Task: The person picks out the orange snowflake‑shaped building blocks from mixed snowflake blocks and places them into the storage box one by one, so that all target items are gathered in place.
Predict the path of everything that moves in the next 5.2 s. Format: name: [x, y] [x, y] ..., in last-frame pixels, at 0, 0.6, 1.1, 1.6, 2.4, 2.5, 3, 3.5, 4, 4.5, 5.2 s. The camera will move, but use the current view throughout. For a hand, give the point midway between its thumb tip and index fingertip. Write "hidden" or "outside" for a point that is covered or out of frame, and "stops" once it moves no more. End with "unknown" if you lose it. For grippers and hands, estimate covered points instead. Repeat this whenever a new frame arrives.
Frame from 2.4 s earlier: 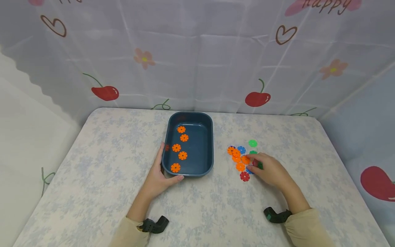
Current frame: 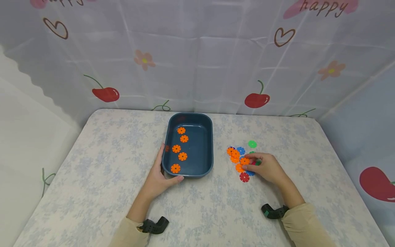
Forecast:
orange snowflake block: [244, 162] [236, 143] [205, 126] [194, 127] [192, 133] stops
right hand: [245, 162] [235, 144] [205, 127] [193, 128] [195, 136] [195, 136] [194, 137] [199, 118] [230, 124] [235, 152] [237, 153]

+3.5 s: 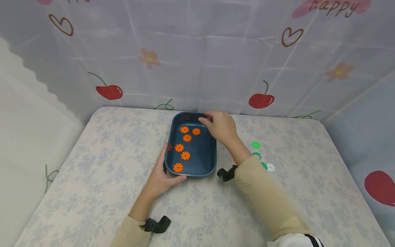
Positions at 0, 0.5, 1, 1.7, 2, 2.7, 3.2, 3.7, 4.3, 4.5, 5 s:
orange snowflake block: [238, 154] [238, 154] [238, 154] [240, 153] [240, 153] [236, 150] [235, 152] [237, 152] [237, 150] [233, 144] [209, 134]
right hand: [203, 117] [234, 125] [239, 153] [240, 153] [240, 154] [239, 155] [235, 155] [236, 155] [236, 151] [233, 145] [208, 135]

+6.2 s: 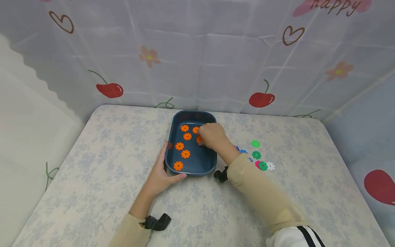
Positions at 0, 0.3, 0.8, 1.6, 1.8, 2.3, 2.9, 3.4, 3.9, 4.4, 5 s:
orange snowflake block: [233, 150] [233, 150] [233, 150] [233, 150] [234, 149] [233, 150] [233, 151] [233, 146] [217, 134] [195, 138] [193, 144]
right hand: [201, 142] [204, 140] [204, 130] [233, 148] [232, 150] [232, 152] [233, 152] [233, 148] [217, 135] [196, 140] [192, 149]

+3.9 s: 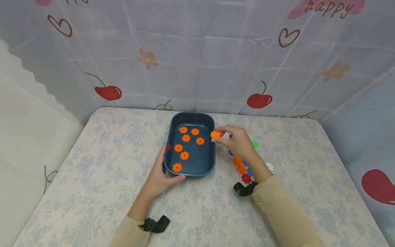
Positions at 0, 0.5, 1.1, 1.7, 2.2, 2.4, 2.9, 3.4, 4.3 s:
orange snowflake block: [215, 135] [194, 140] [191, 146] stops
right hand: [215, 137] [194, 141] [190, 151] [192, 150] [194, 153] [193, 153] [190, 139] [226, 129] [237, 162]

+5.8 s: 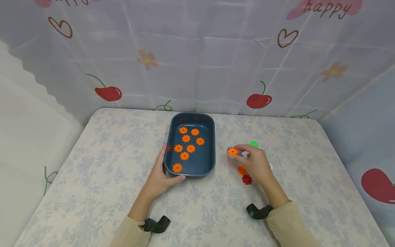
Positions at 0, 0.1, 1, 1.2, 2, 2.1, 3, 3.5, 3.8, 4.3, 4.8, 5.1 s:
orange snowflake block: [232, 152] [231, 150] [200, 149] [199, 152] stops
orange snowflake block: [242, 170] [242, 170] [242, 170] [242, 170] [242, 170] [242, 170] [242, 170] [242, 170] [242, 171] [241, 171] [241, 169] [242, 152]
right hand: [234, 154] [232, 151] [200, 152] [200, 154] [203, 157] [203, 157] [207, 140] [239, 160] [241, 172] [241, 173] [240, 170] [240, 154]

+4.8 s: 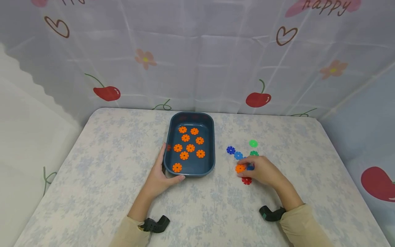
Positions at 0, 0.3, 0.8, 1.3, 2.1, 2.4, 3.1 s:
orange snowflake block: [240, 168] [242, 151] [208, 147] [191, 160] [192, 166] stops
right hand: [239, 169] [240, 152] [208, 148] [190, 163] [196, 170] [196, 169] [220, 140]

